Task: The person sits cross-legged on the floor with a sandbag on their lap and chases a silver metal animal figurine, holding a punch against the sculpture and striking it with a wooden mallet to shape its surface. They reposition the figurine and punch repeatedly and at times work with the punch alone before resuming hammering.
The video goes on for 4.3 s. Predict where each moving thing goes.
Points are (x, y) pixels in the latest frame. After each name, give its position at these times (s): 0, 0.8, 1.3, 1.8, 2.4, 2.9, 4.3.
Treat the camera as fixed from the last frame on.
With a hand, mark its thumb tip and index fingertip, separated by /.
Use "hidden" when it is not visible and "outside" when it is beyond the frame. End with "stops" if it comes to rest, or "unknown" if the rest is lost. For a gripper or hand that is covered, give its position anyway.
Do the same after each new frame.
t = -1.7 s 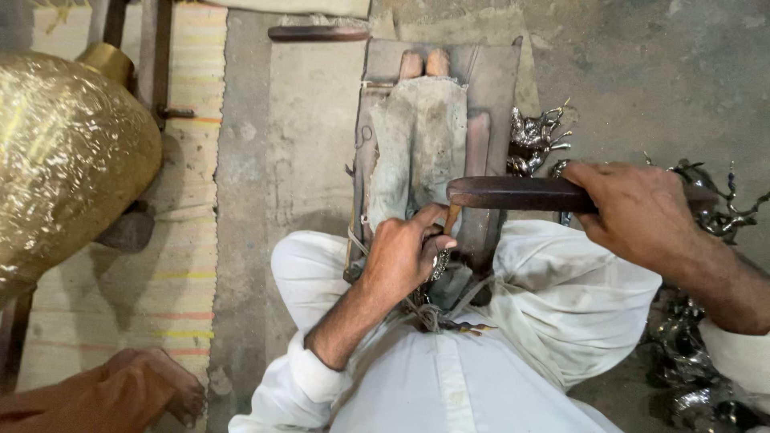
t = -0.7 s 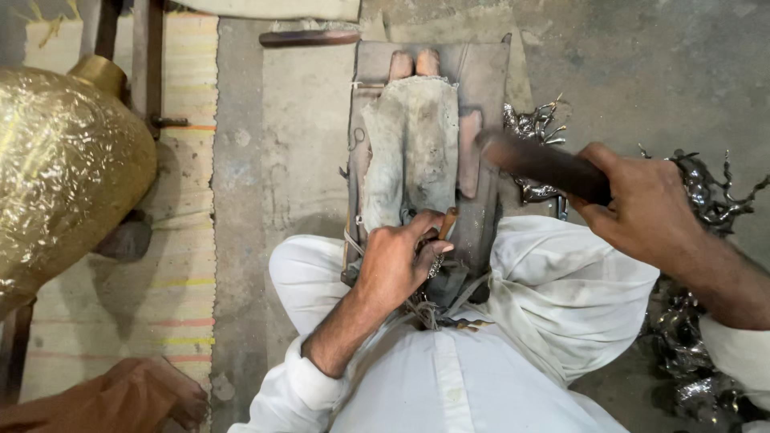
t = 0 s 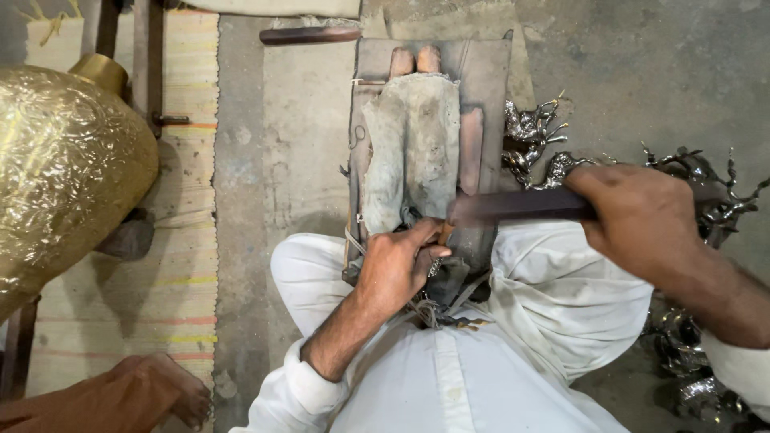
dark wooden mallet stick: (580, 202) (611, 184) (567, 219) (587, 217) (583, 225) (581, 230) (579, 224)
small metal punch: (444, 235) (442, 245) (445, 249) (442, 258) (447, 257) hidden (445, 262)
left hand: (444, 248)/(442, 223) (420, 259)/(439, 238) (422, 265)/(443, 242) (422, 265)/(444, 241) (417, 271)/(443, 247) (415, 274)/(434, 262) (418, 275)/(443, 250)
right hand: (586, 215)/(572, 185) (574, 208)/(609, 191) (567, 229)/(552, 194) (590, 230)/(574, 201) (586, 228)/(571, 202) (578, 236)/(557, 213) (582, 227)/(566, 205)

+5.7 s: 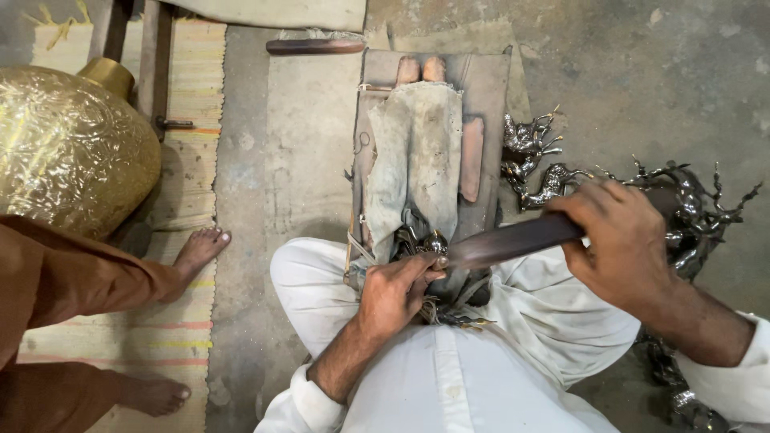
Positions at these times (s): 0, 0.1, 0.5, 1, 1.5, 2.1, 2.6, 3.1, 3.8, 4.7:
dark wooden mallet stick: (563, 226) (573, 229) (568, 230) (577, 235) (566, 245) (557, 244) (494, 304) (485, 265) (538, 285) hidden
small metal punch: (439, 262) (436, 268) (440, 268) hidden hidden (431, 274) (427, 264) hidden hidden (411, 314)
silver deer figurine: (433, 249) (433, 249) (433, 249) (433, 249) (433, 249) (433, 249) (432, 259) (414, 259) (426, 261) (438, 259)
gray tie cord: (430, 309) (430, 309) (430, 309) (430, 309) (430, 309) (430, 309) (430, 309) (430, 309) (430, 309) (417, 299)
left hand: (423, 278)/(435, 256) (423, 279)/(434, 257) (420, 282)/(435, 260) (418, 284)/(433, 265) (422, 295)/(431, 287) (424, 281)/(429, 266) (448, 276)/(421, 234) (416, 244)/(407, 221) (434, 239)/(421, 222) (410, 321)/(408, 296)
right hand: (565, 236)/(550, 208) (569, 228)/(549, 214) (560, 237)/(550, 206) (569, 246)/(545, 225) (566, 260)/(543, 231) (566, 260)/(559, 228) (476, 338)/(480, 306) (444, 307)/(455, 286) (523, 277)/(540, 254) (462, 266)/(458, 263)

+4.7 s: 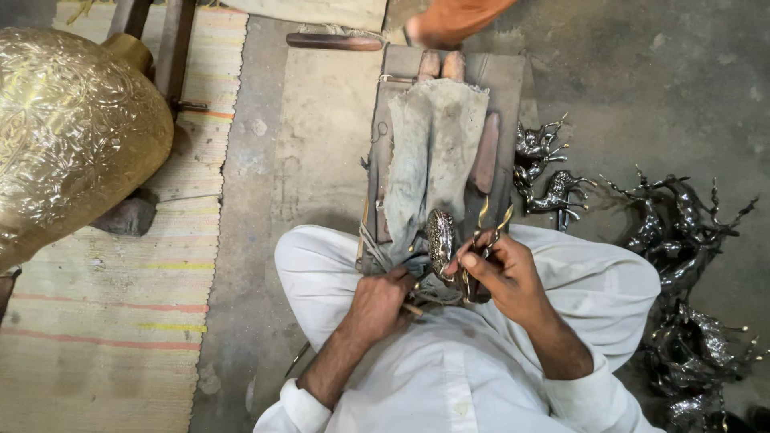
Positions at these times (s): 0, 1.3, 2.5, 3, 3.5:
dark wooden mallet stick: hidden hidden hidden (509, 273) (553, 247)
small metal punch: (411, 309) (385, 279) (365, 219) (385, 204) (403, 204)
left hand: (411, 316)/(410, 291) (407, 281)/(397, 238) (368, 232)/(379, 213) (403, 210)/(399, 192) (418, 223)/(412, 203)
right hand: (469, 258)/(465, 256) (443, 293)/(440, 264) (500, 210)/(502, 200) (478, 207)/(474, 191) (535, 227)/(522, 219)

